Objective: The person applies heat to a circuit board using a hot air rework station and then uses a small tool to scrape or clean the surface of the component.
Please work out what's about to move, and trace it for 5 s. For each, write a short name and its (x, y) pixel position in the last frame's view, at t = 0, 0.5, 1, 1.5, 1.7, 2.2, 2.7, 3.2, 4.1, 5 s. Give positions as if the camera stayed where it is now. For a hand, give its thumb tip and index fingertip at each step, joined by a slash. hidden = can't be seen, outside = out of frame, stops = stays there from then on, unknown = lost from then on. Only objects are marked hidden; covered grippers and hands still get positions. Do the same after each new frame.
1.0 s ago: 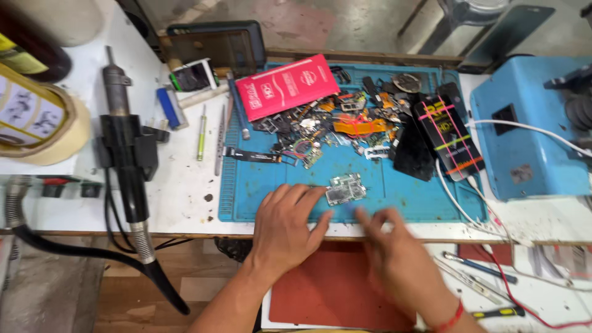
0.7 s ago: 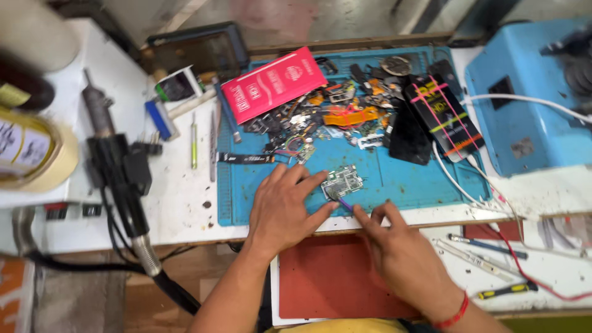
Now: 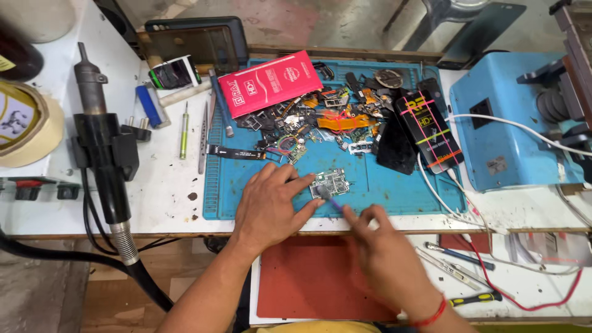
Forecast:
small purple-handled brush: (334, 203) (349, 206) (340, 183) (324, 192) (348, 185) (337, 180) (341, 194) (334, 201) (325, 197) (319, 206)
left hand: (318, 203)/(310, 177) (317, 202)/(308, 179) (318, 213)/(316, 202) (320, 215)/(312, 208) (321, 215)/(315, 200) (321, 216)/(317, 204) (320, 217)/(316, 207) (324, 203)/(314, 177) (318, 199)/(310, 180) (316, 213)/(311, 205)
right hand: (353, 241)/(342, 208) (356, 236)/(345, 199) (360, 213)/(350, 187) (355, 226)/(337, 196) (367, 215)/(356, 185) (356, 212)/(346, 183) (357, 234)/(347, 199) (346, 246)/(344, 210) (348, 237)/(332, 199) (353, 245)/(329, 209)

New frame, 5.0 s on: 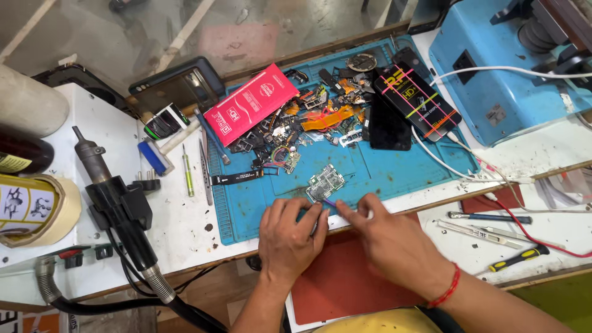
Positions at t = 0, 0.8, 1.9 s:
small purple-handled brush: (328, 203) (319, 188) (346, 183)
right hand: (371, 233)/(339, 203) (355, 229)/(330, 188) (378, 213)/(354, 181)

